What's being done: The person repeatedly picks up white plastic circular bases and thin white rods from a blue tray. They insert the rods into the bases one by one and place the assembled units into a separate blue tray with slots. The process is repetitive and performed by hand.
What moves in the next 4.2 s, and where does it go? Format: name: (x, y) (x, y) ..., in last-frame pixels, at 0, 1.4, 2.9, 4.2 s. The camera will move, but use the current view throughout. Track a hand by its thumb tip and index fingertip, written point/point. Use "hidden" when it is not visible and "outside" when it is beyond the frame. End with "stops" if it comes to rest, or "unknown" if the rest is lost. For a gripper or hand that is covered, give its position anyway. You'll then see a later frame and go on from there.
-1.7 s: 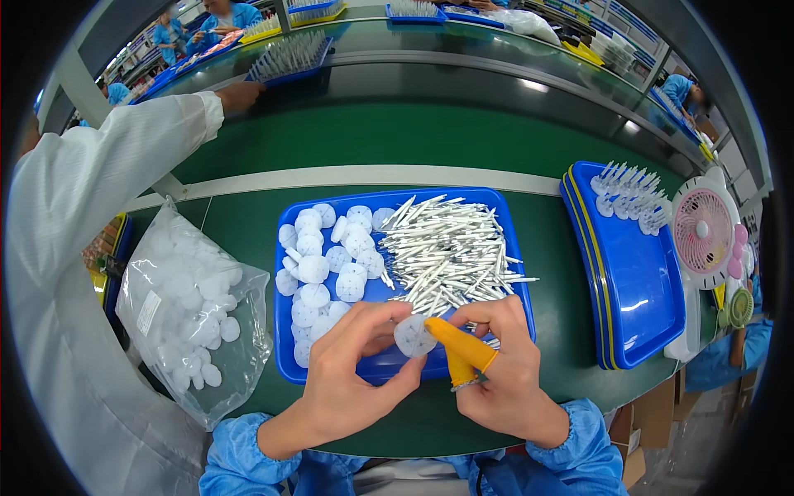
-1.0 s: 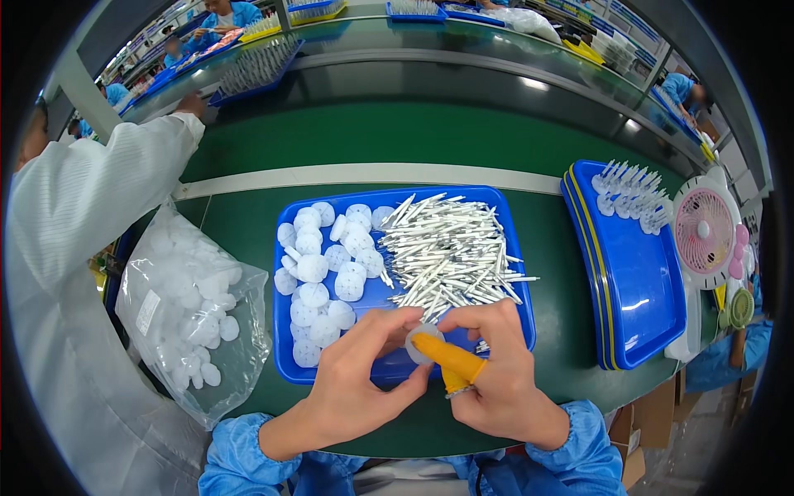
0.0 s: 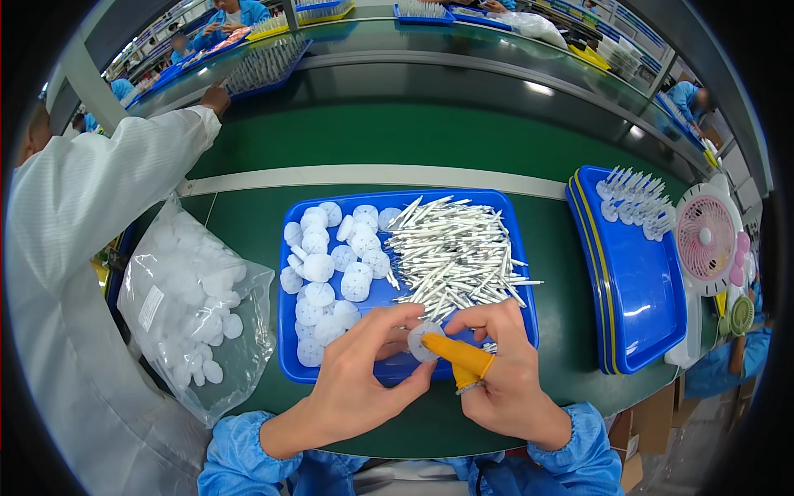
white plastic circular base: (426, 341) (418, 331) (635, 241) (644, 234)
left hand: (427, 367)/(421, 308) (425, 362)/(411, 295) (347, 298)/(334, 287) (352, 294)/(346, 282)
right hand: (470, 377)/(433, 342) (479, 363)/(457, 333) (646, 240)/(638, 222) (552, 321)/(549, 310)

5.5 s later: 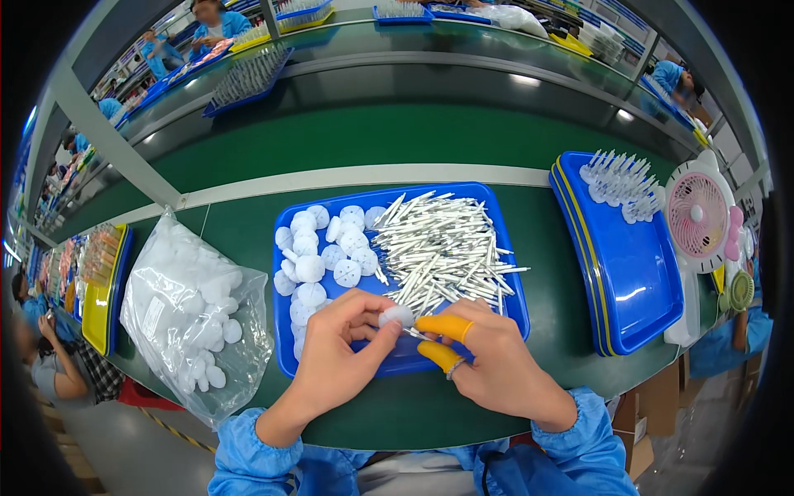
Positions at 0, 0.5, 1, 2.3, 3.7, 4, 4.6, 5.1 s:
thin white rod: (418, 334) (421, 327) (411, 335) (423, 355) (420, 348) (422, 345) (424, 339) (417, 339)
left hand: (398, 324)/(397, 309) (397, 330)/(397, 312) (399, 339)/(395, 324) (397, 330)/(398, 319) (395, 328)/(397, 309) (399, 332)/(392, 321) (392, 330)/(383, 320) (402, 338)/(395, 325)
right hand: (438, 357)/(417, 328) (452, 357)/(440, 335) (436, 367)/(427, 345) (449, 356)/(424, 322) (456, 361)/(435, 337) (443, 348)/(422, 320) (454, 357)/(434, 328) (443, 360)/(424, 332)

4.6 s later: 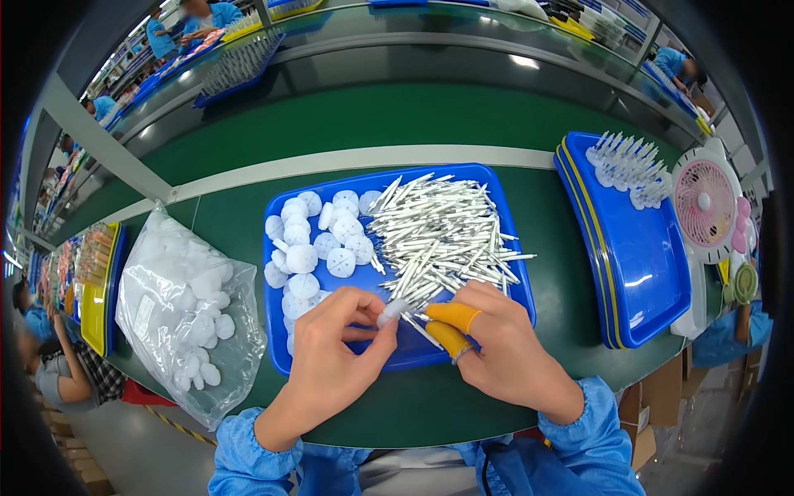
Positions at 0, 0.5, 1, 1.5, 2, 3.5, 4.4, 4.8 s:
white plastic circular base: (393, 311) (399, 316) (398, 323) (381, 303) (395, 314) (378, 300) (398, 315) (400, 323)
thin white rod: (423, 332) (417, 332) (410, 332) (403, 332) (410, 352) (391, 340) hidden hidden
bunch of thin white rods: (423, 317) (413, 321) (434, 318) (452, 316) (412, 331) (443, 319) (411, 326) hidden
left hand: (389, 323)/(379, 312) (400, 331)/(392, 317) (397, 338)/(396, 320) (377, 313)/(376, 303) (393, 324)/(393, 307) (378, 312)/(374, 303) (398, 327)/(391, 315) (400, 339)/(396, 322)
right hand: (456, 350)/(434, 320) (444, 354)/(424, 325) (435, 361)/(424, 340) (484, 335)/(470, 326) (452, 353)/(424, 328) (471, 335)/(458, 319) (441, 350)/(416, 323) (435, 361)/(425, 343)

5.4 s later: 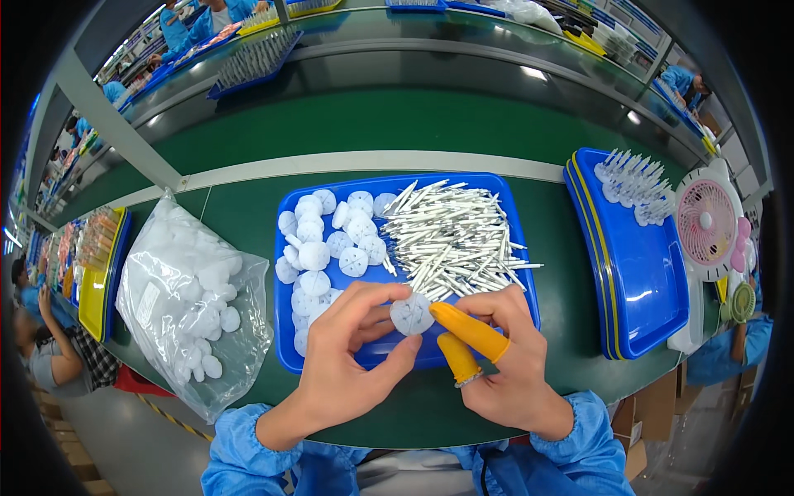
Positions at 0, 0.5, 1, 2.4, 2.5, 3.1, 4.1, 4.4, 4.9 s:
white plastic circular base: (412, 314) (412, 314) (413, 316) (425, 326) (424, 326) (424, 326) (428, 330) stops
left hand: (411, 341)/(410, 291) (414, 341)/(407, 287) (417, 343)/(406, 286) (424, 354)/(423, 294) (423, 353)/(423, 293) (426, 352)/(423, 291) (425, 358)/(426, 295) stops
right hand: (460, 361)/(432, 320) (465, 363)/(439, 326) (468, 368)/(439, 329) (466, 371)/(441, 343) (465, 373)/(441, 347) (472, 358)/(447, 334) (475, 362)/(455, 334) (476, 361)/(447, 327) (477, 363)/(451, 329)

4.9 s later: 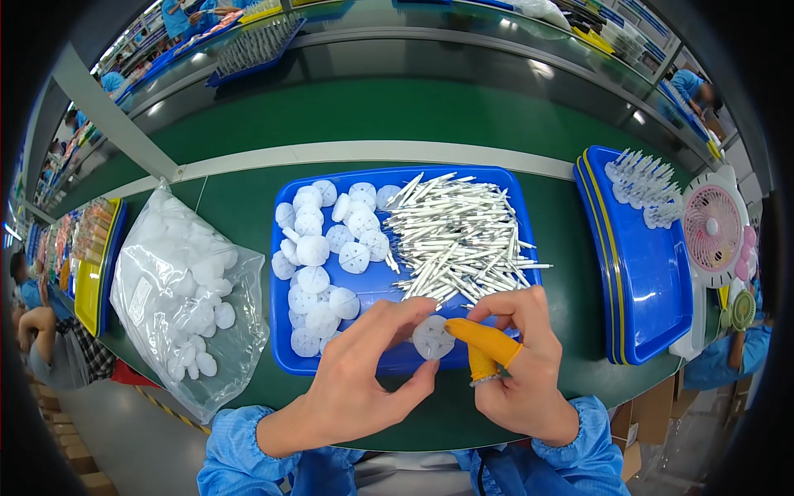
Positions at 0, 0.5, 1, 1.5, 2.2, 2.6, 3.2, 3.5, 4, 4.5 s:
white plastic circular base: (433, 337) (432, 336) (435, 338) (436, 338) (432, 335) (432, 334) (442, 327) (450, 331) (490, 325) (539, 314)
left hand: (430, 365)/(433, 300) (429, 365)/(434, 300) (430, 366)/(432, 300) (430, 370)/(431, 304) (430, 364)/(431, 297) (430, 362)/(430, 296) (415, 342)/(401, 262) (365, 285)/(354, 245) (335, 283)/(327, 260) (340, 301)/(337, 288)
right hand: (482, 368)/(457, 332) (476, 370)/(447, 337) (477, 366)/(453, 335) (473, 367)/(453, 335) (477, 363)/(450, 334) (471, 372)/(438, 336) (467, 350)/(470, 323) (457, 352)/(455, 316) (447, 354)/(443, 325) (543, 331)/(541, 309)

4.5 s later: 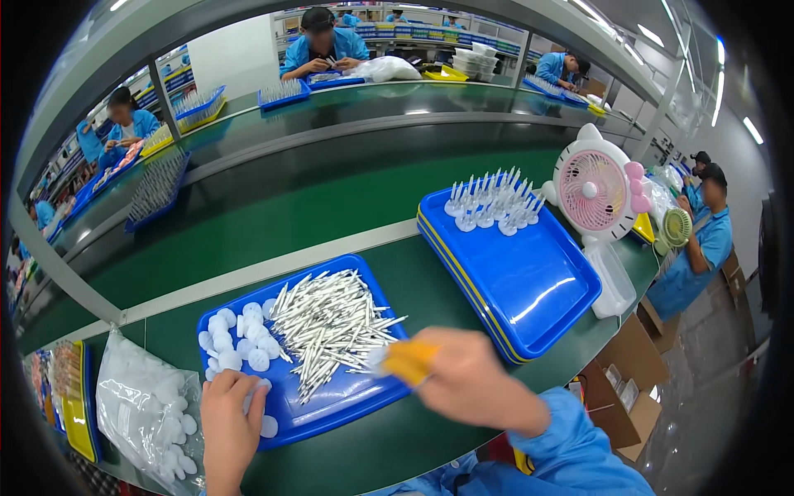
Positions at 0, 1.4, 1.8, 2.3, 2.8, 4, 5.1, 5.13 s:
white plastic circular base: (378, 361) (482, 235) stops
white plastic circular base: (257, 389) (291, 377) (304, 382) (308, 385) (297, 381) (310, 392) (310, 383) (308, 383)
thin white rod: hidden (364, 373) (320, 389) (321, 387) hidden hidden (333, 405) (333, 406)
left hand: (259, 394)/(253, 385) (291, 379)/(289, 371) (304, 389)/(304, 377) (305, 390)/(306, 380) (297, 386)/(296, 376) (313, 402)/(303, 392) (310, 393)/(305, 378) (311, 393)/(306, 377)
right hand: (405, 370)/(390, 355) (388, 381)/(375, 372) (357, 412)/(328, 390) (360, 412)/(328, 389) (357, 418)/(334, 395) (350, 420)/(330, 399) (367, 405)/(334, 384) (362, 412)/(325, 390)

